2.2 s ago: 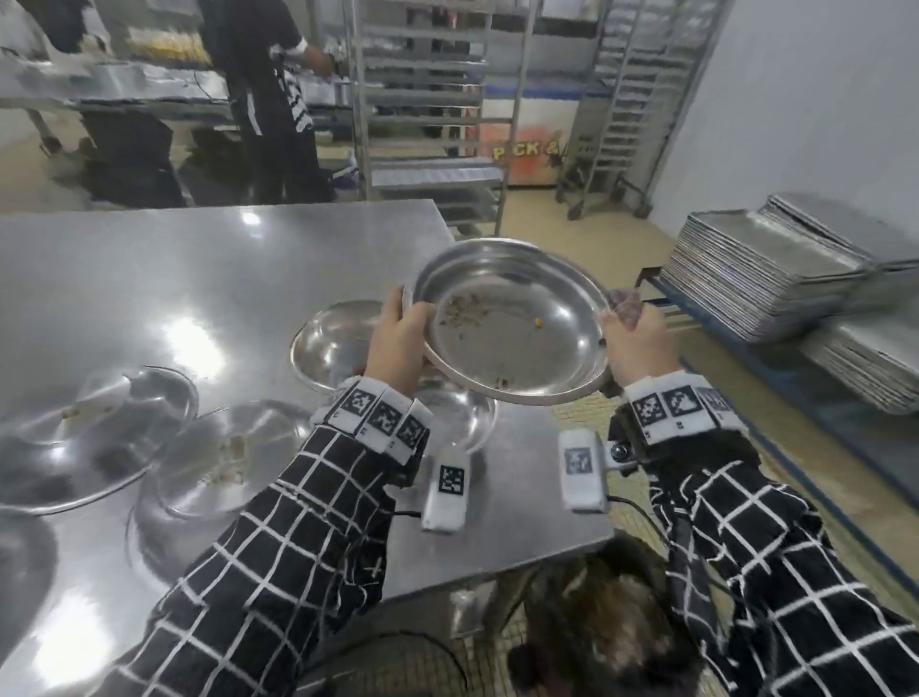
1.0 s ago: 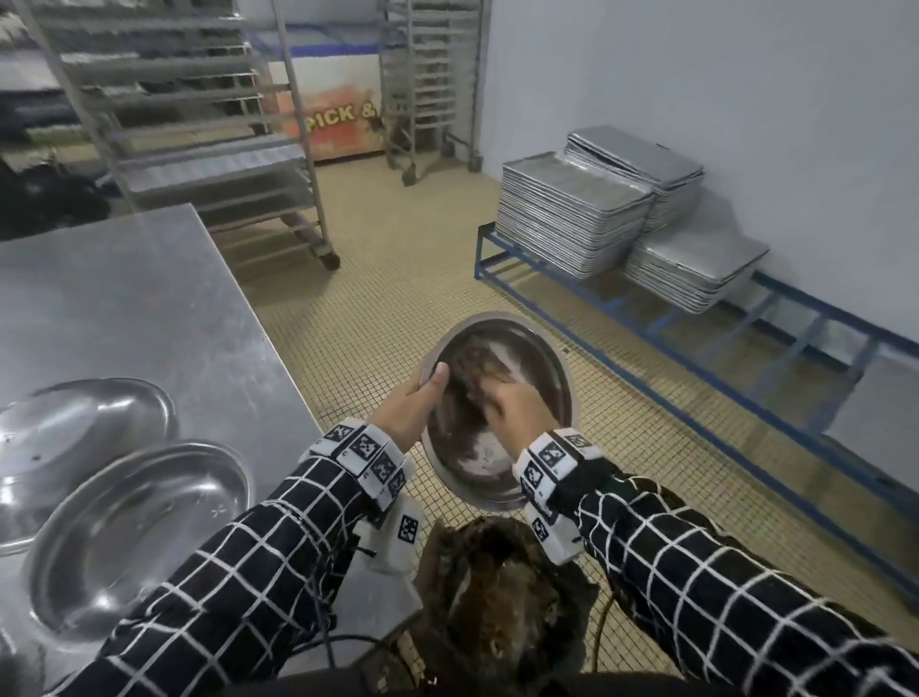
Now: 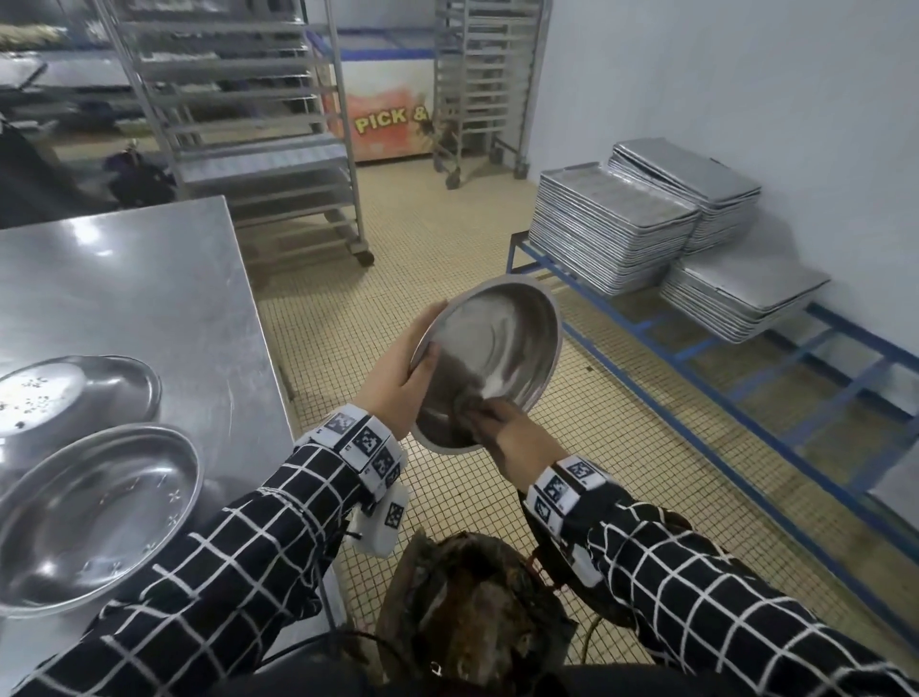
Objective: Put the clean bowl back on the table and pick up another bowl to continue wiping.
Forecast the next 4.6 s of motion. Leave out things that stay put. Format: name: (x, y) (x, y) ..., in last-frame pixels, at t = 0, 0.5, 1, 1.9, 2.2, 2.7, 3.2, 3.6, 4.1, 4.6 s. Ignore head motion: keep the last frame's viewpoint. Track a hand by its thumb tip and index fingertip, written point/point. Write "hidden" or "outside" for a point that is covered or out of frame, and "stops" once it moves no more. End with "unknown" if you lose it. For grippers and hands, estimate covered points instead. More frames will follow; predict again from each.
round stainless steel bowl: (485, 364) (488, 372) (465, 348) (453, 336) (462, 330) (447, 386) (445, 338) (406, 348) (424, 359) (433, 346)
gray-brown wiping cloth: (472, 412) (513, 322) (448, 389) (459, 385) (429, 387) (526, 345) (538, 361) (502, 382) (451, 412) (457, 409)
left hand: (442, 344)/(447, 302) (446, 345)/(453, 312) (408, 318)/(413, 304) (393, 314)/(393, 287) (394, 316)/(394, 290) (382, 339)/(408, 363) (407, 368)/(386, 341) (354, 346)/(356, 344) (356, 329)/(349, 319) (370, 314)/(383, 300)
right hand: (481, 440)/(461, 418) (503, 350)/(502, 329) (453, 423)/(446, 405) (450, 426)/(441, 390) (422, 430)/(410, 392) (506, 363)/(528, 328) (525, 362)/(523, 364) (492, 377)/(484, 376) (435, 443)/(430, 423) (436, 438)/(432, 399)

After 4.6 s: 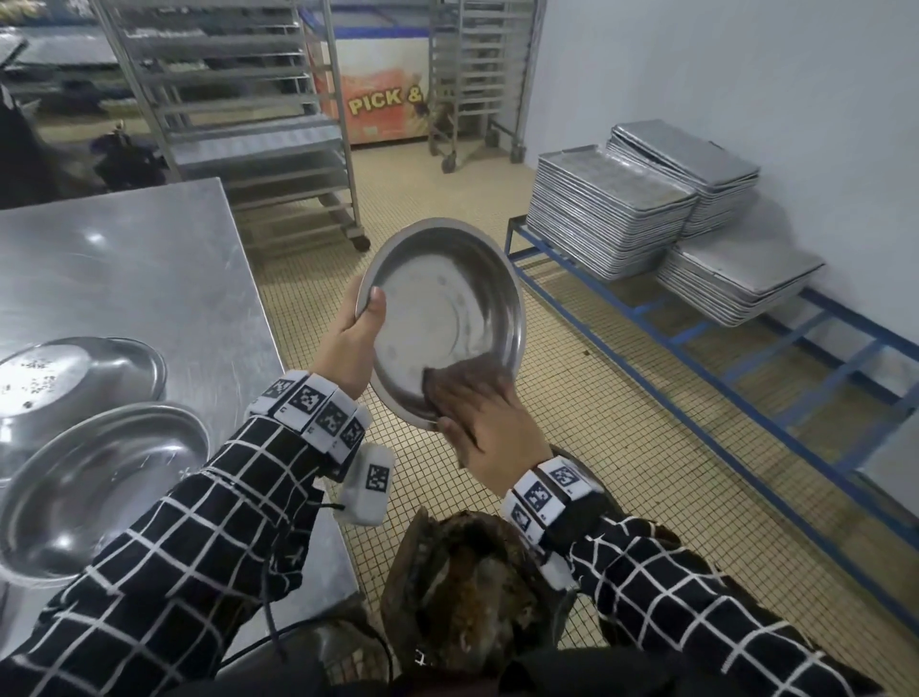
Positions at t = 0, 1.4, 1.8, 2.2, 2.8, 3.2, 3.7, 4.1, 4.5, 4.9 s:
round stainless steel bowl: (441, 322) (418, 339) (437, 361) (446, 340) (454, 396) (454, 326) (413, 336) (421, 349) (435, 334) (417, 369)
gray-brown wiping cloth: (464, 385) (473, 347) (448, 418) (421, 407) (532, 346) (549, 358) (501, 386) (420, 413) (390, 387) (476, 371)
left hand: (380, 290)/(391, 277) (357, 332)/(362, 330) (376, 334)/(375, 314) (380, 322)/(375, 297) (389, 342)/(411, 366) (433, 373)/(393, 325) (358, 341)/(360, 337) (351, 313)/(356, 315) (368, 297)/(366, 301) (361, 318)/(383, 329)
right hand: (444, 413)/(439, 376) (454, 364)/(448, 346) (431, 450)/(416, 413) (415, 437)/(398, 399) (517, 349)/(517, 337) (529, 353)/(530, 357) (507, 362)/(500, 368) (412, 440)/(390, 401) (364, 412)/(355, 374) (464, 402)/(454, 373)

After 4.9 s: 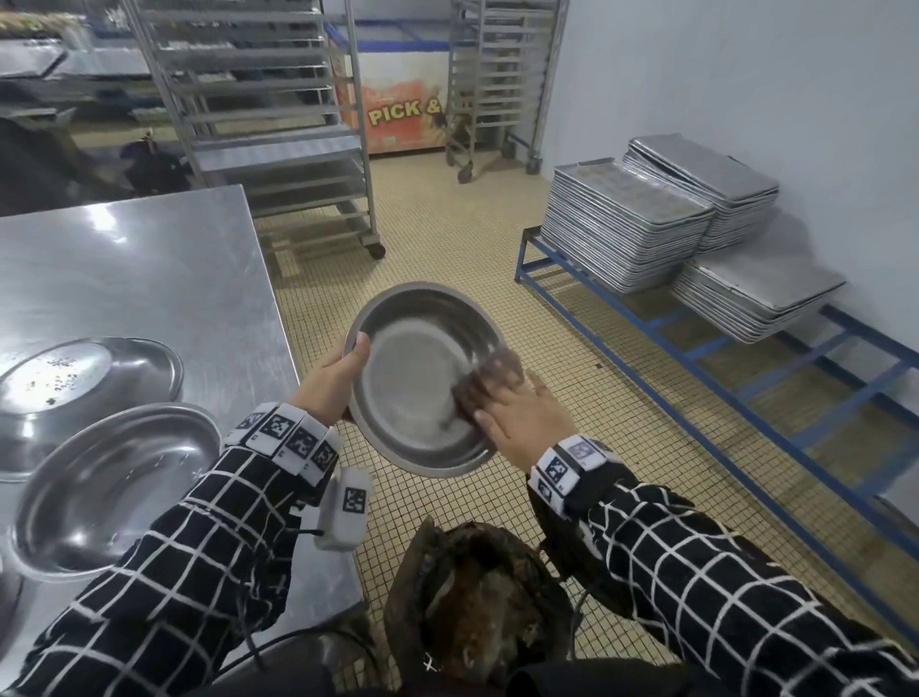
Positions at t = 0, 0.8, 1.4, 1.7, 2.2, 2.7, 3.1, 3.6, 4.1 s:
round stainless steel bowl: (428, 378) (456, 370) (468, 376) (472, 336) (443, 403) (460, 331) (443, 393) (463, 330) (452, 402)
gray-brown wiping cloth: (487, 382) (550, 365) (582, 366) (580, 364) (554, 361) (556, 369) (548, 353) (556, 363) (554, 355)
left hand: (375, 326)/(395, 337) (385, 346)/(402, 347) (380, 338)/(413, 365) (413, 349)/(431, 361) (370, 349)/(390, 361) (437, 380)/(446, 388) (364, 338)/(393, 365) (439, 373)/(457, 396) (382, 341)/(408, 365)
right hand: (474, 413)/(465, 383) (538, 367)/(539, 355) (568, 363)/(566, 354) (562, 355)/(570, 340) (540, 364)/(531, 361) (539, 364)/(552, 351) (533, 359)/(529, 353) (538, 358)/(552, 347) (534, 359)/(529, 353)

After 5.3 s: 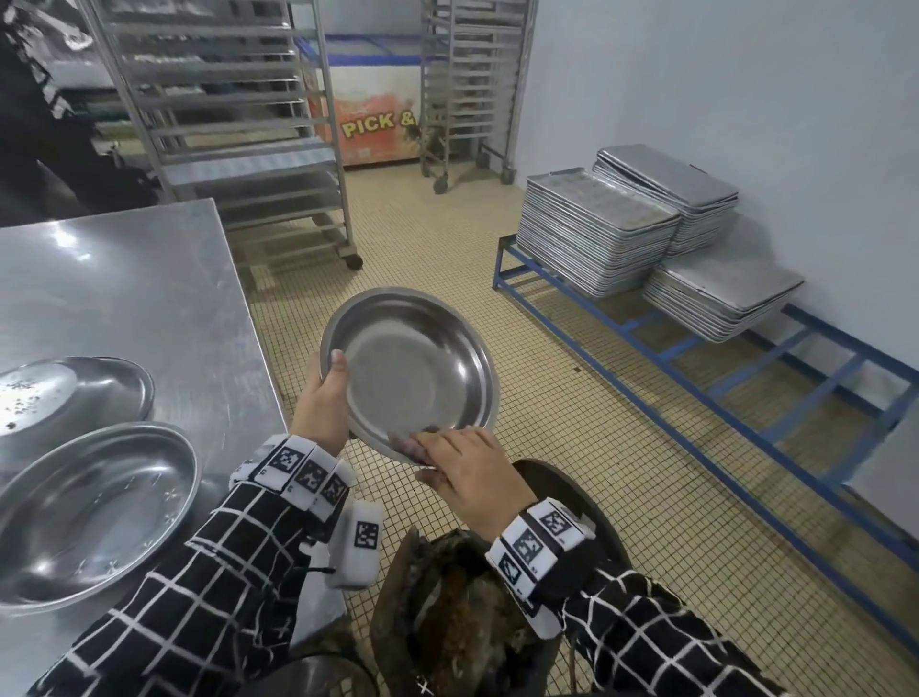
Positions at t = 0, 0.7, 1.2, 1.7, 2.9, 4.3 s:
round stainless steel bowl: (409, 375) (458, 421) (460, 407) (451, 391) (451, 451) (459, 461)
gray-brown wiping cloth: (416, 447) (536, 353) (450, 380) (458, 376) (480, 379) (531, 408)
left hand: (342, 345)/(348, 340) (395, 362)/(411, 379) (389, 362)/(410, 374) (378, 349)/(401, 362) (420, 376)/(427, 398) (407, 401)/(415, 403)
right hand: (424, 467)/(418, 439) (544, 351)/(536, 351) (437, 414)/(441, 357) (433, 420)/(444, 361) (488, 387)/(490, 385) (534, 389)/(516, 403)

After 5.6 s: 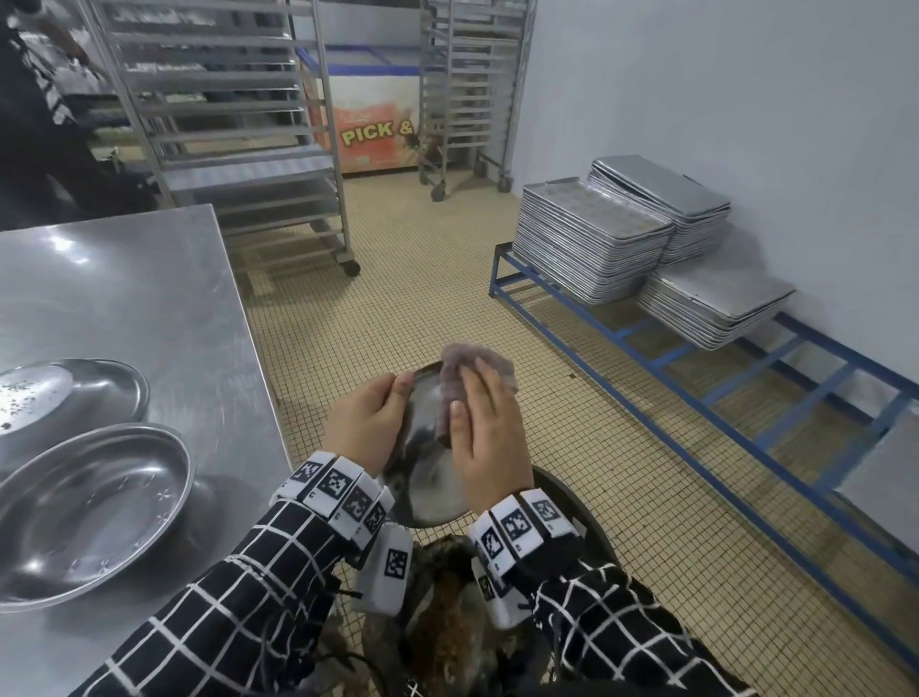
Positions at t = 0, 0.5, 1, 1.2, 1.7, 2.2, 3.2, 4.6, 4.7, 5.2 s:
round stainless steel bowl: (435, 446) (454, 438) (449, 477) (439, 462) (437, 437) (439, 435) (441, 462) (458, 470) (457, 473) (449, 445)
gray-brown wiping cloth: (474, 369) (543, 408) (487, 392) (455, 391) (484, 406) (503, 389) (460, 385) (504, 404) (489, 402) (490, 375)
left hand: (407, 373)/(408, 406) (394, 385)/(399, 398) (416, 403)/(428, 422) (404, 388)/(417, 404) (388, 368)/(404, 399) (386, 369)/(406, 398) (407, 386)/(420, 409) (427, 405)/(434, 416) (438, 404)/(444, 424) (405, 371)/(423, 393)
right hand: (465, 397)/(470, 361) (550, 393)/(528, 394) (504, 383)/(491, 385) (464, 406)/(460, 388) (489, 413)/(500, 376) (513, 397)/(510, 372) (448, 421)/(450, 386) (503, 390)/(496, 404) (489, 389)/(483, 401) (494, 399)/(496, 372)

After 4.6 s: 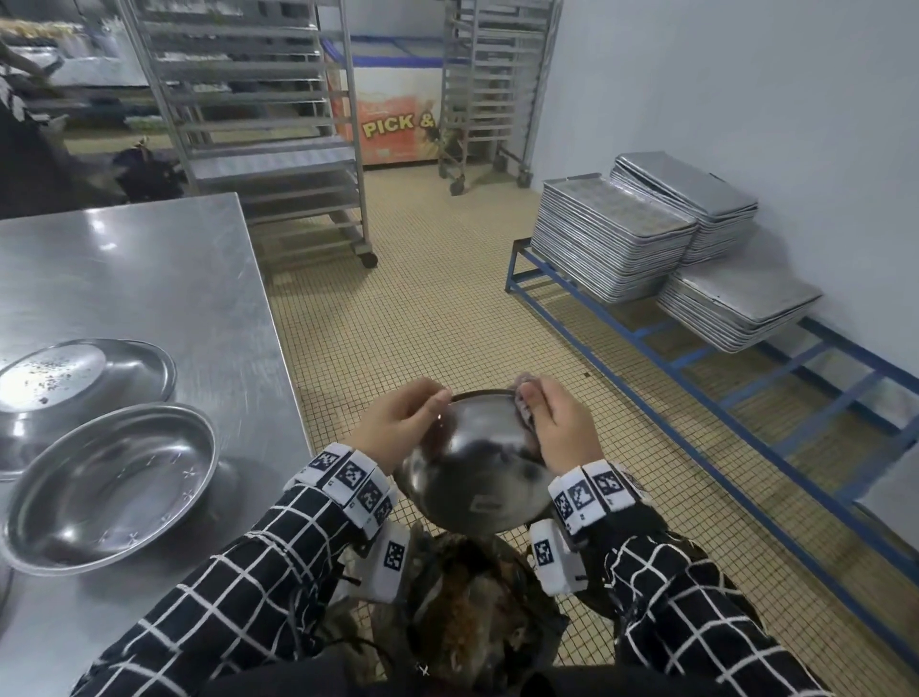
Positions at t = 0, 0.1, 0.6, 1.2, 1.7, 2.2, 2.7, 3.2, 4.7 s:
round stainless steel bowl: (477, 460) (476, 463) (469, 435) (461, 426) (480, 424) (467, 450) (482, 429) (445, 394) outside
gray-brown wiping cloth: (524, 397) (509, 395) (511, 368) (496, 361) (566, 391) (480, 383) (534, 456) (502, 477) outside
left hand: (448, 395)/(455, 406) (459, 394)/(464, 414) (428, 360)/(445, 383) (428, 358)/(434, 387) (418, 385)/(423, 384) (440, 380)/(452, 399) (430, 377)/(437, 415) (373, 399)/(372, 383) outside
right hand: (524, 383)/(516, 397) (510, 381)/(503, 393) (516, 391)/(518, 365) (510, 376)/(517, 345) (572, 379)/(551, 384) (486, 398)/(487, 379) (558, 390)/(518, 419) (501, 445)/(497, 429) outside

